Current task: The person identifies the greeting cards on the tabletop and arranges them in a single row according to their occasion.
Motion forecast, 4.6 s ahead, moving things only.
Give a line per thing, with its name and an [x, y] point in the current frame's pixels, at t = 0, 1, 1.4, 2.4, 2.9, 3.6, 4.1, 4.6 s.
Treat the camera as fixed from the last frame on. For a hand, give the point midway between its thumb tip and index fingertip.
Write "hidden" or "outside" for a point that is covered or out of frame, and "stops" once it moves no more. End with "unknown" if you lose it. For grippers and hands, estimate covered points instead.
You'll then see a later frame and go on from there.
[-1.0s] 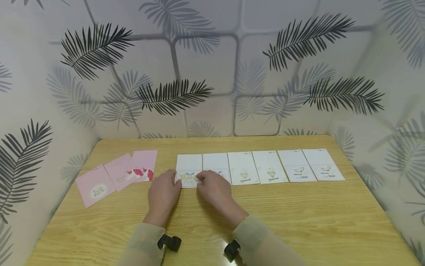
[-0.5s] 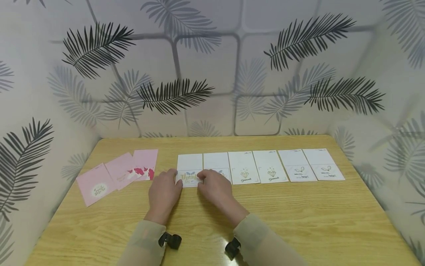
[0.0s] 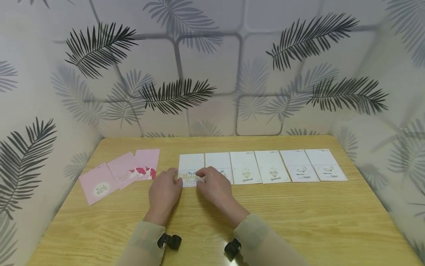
pink unicorn card: [146, 164] [146, 164] [147, 164] [146, 165] [149, 167] [150, 167] [150, 164] [158, 160]
left hand: [182, 172] [140, 165] [136, 166] [126, 173] [140, 167] [148, 170] [149, 170] [148, 165]
right hand: [200, 175] [164, 168] [154, 168] [150, 176] [159, 171] [162, 168] [160, 169] [167, 167]

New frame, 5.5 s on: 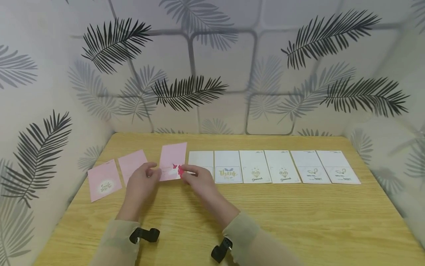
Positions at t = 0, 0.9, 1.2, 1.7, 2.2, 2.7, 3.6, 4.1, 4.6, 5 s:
left hand: [164, 165] [164, 165] [164, 165] [164, 168] [164, 168] [164, 168] [164, 167] [146, 164] [131, 169] [130, 173]
right hand: [185, 168] [185, 171] [184, 171] [183, 172] [179, 174] [180, 174] [180, 173] [173, 168] [162, 165] [154, 165]

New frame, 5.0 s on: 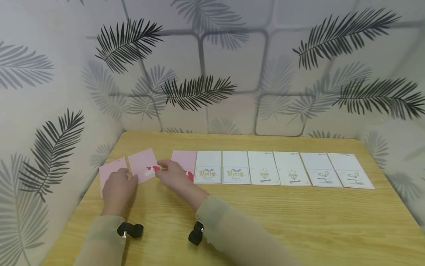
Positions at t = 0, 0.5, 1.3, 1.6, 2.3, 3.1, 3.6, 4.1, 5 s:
pink unicorn card: [144, 166] [144, 165] [143, 165] [144, 165] [147, 164] [149, 159] [153, 161] [154, 163] [156, 165]
left hand: [138, 171] [140, 172] [141, 173] [141, 173] [141, 172] [143, 166] [145, 166] [147, 167] [148, 168]
right hand: [162, 164] [156, 167] [156, 167] [158, 166] [158, 168] [161, 167] [165, 170] [164, 173] [157, 179]

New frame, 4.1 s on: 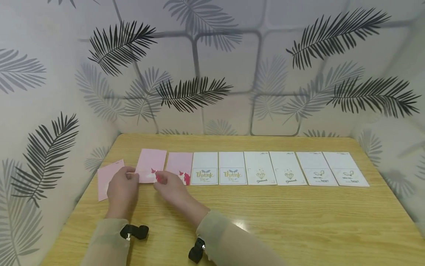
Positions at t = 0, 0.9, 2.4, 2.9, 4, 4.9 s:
left hand: [143, 169] [145, 171] [136, 171] [115, 175] [111, 184] [110, 186]
right hand: [160, 175] [153, 181] [151, 179] [141, 181] [132, 187] [130, 188]

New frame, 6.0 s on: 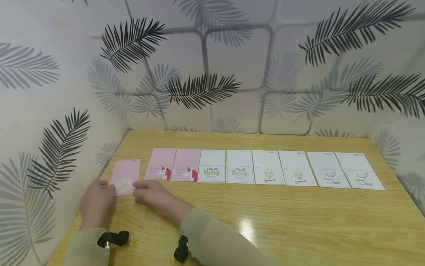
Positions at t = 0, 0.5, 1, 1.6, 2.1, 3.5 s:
pink card with white circle and gold lettering: [124, 177] [125, 173] [127, 164] [134, 160] [134, 162] [136, 163]
left hand: [117, 180] [113, 178] [117, 170] [124, 165] [125, 168] [129, 168]

